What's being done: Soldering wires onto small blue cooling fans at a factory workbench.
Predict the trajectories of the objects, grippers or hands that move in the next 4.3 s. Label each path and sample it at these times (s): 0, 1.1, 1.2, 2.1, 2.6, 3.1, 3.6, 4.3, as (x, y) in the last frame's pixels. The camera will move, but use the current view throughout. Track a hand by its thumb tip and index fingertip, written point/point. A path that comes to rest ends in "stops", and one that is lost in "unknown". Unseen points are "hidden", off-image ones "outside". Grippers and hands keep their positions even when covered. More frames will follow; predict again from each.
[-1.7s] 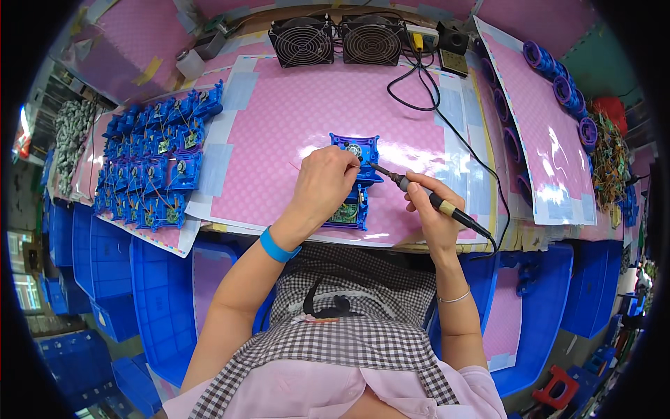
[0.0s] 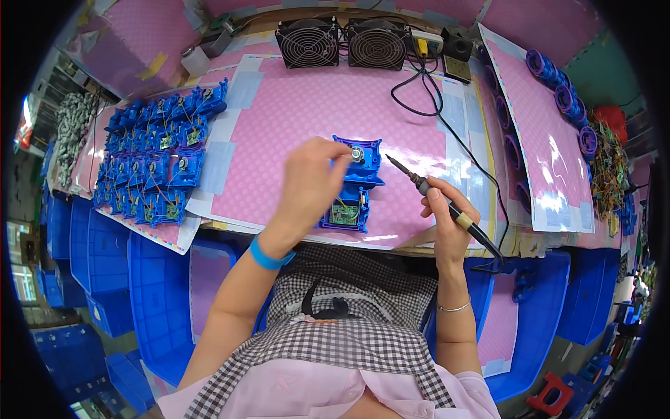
soldering iron: (444, 203) (425, 205) (426, 205) (421, 201) (445, 201) (548, 87) (547, 89) (501, 143)
wired pair of blue housing halves: (353, 183) (353, 183) (353, 183) (353, 183) (353, 183) (353, 183) (356, 182) (233, 114)
blue housing half with speaker: (549, 73) (549, 73) (549, 73) (549, 73) (549, 73) (549, 73) (520, 76) (433, 95)
left hand: (344, 159)/(343, 154) (343, 163)/(338, 162) (345, 165)/(341, 161) (346, 167)/(345, 161) (349, 166)/(348, 161) (341, 169)/(341, 166) (370, 196)/(355, 186) (253, 134)/(264, 148)
right hand: (433, 190)/(430, 177) (405, 191)/(405, 178) (406, 191)/(405, 178) (399, 188)/(398, 175) (433, 185)/(430, 172) (544, 64)/(537, 63) (541, 72)/(548, 68) (469, 120)/(475, 106)

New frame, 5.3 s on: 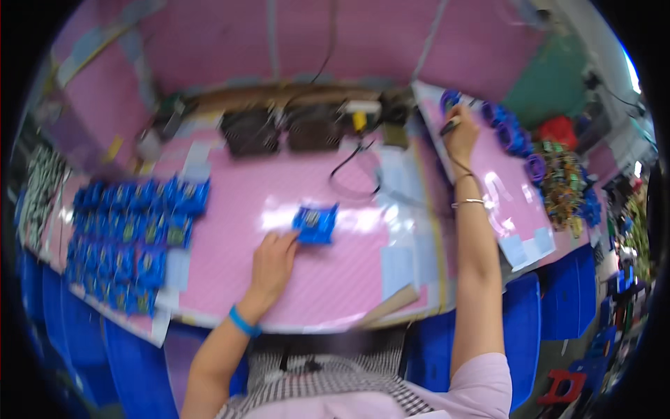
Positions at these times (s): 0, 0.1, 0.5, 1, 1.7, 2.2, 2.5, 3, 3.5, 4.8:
soldering iron: (453, 123) (452, 149) (356, 325) (343, 314) (401, 303) (366, 290) (363, 290) (382, 281) (375, 282) (377, 278)
blue housing half with speaker: (315, 223) (312, 225) (299, 255) stops
blue housing half with circuit board: (451, 102) (422, 113) (312, 305) (288, 309) (306, 305) stops
left hand: (297, 247)/(295, 234) (296, 249)/(292, 239) (233, 276)/(240, 278) (275, 310)/(260, 313) (239, 269)/(243, 265) (281, 267)/(281, 263) (282, 265)/(283, 260) (287, 268)/(290, 262) (298, 264)/(303, 254) (300, 270)/(300, 263)
right hand: (449, 117)/(450, 117) (431, 136)/(436, 137) (347, 336)/(347, 335) (320, 322)/(320, 313) (386, 295)/(379, 274) (343, 287)/(343, 272) (343, 287)/(342, 273) (363, 276)/(359, 268) (355, 278)/(352, 267) (356, 273)/(351, 265)

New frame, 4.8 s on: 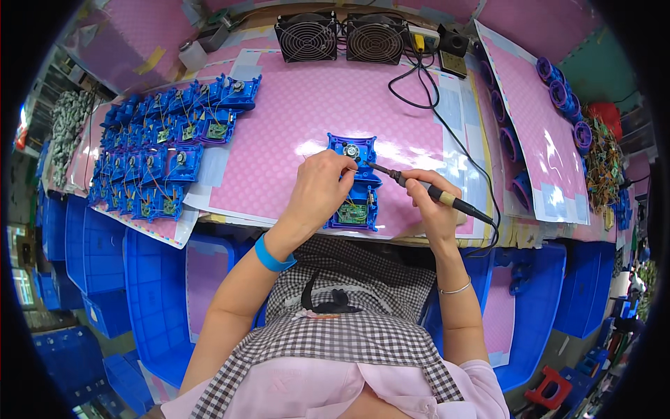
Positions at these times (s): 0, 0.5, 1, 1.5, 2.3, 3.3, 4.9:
soldering iron: (430, 191) (433, 191) (438, 192) (446, 192) (433, 197) (420, 196) (291, 123)
blue housing half with speaker: (353, 154) (353, 154) (353, 154) (353, 154) (353, 154) (353, 154) (278, 93)
blue housing half with circuit board: (353, 207) (353, 207) (353, 207) (353, 207) (353, 207) (353, 207) (271, 131)
left hand: (350, 172)/(350, 165) (352, 170)/(352, 166) (353, 170)/(353, 165) (353, 168)/(355, 164) (339, 163)/(333, 160) (341, 166)/(340, 163) (245, 169)/(263, 182)
right hand: (410, 181)/(406, 172) (415, 180)/(411, 171) (421, 182)/(417, 173) (426, 181)/(423, 169) (412, 186)/(411, 175) (397, 184)/(395, 173) (281, 143)/(292, 120)

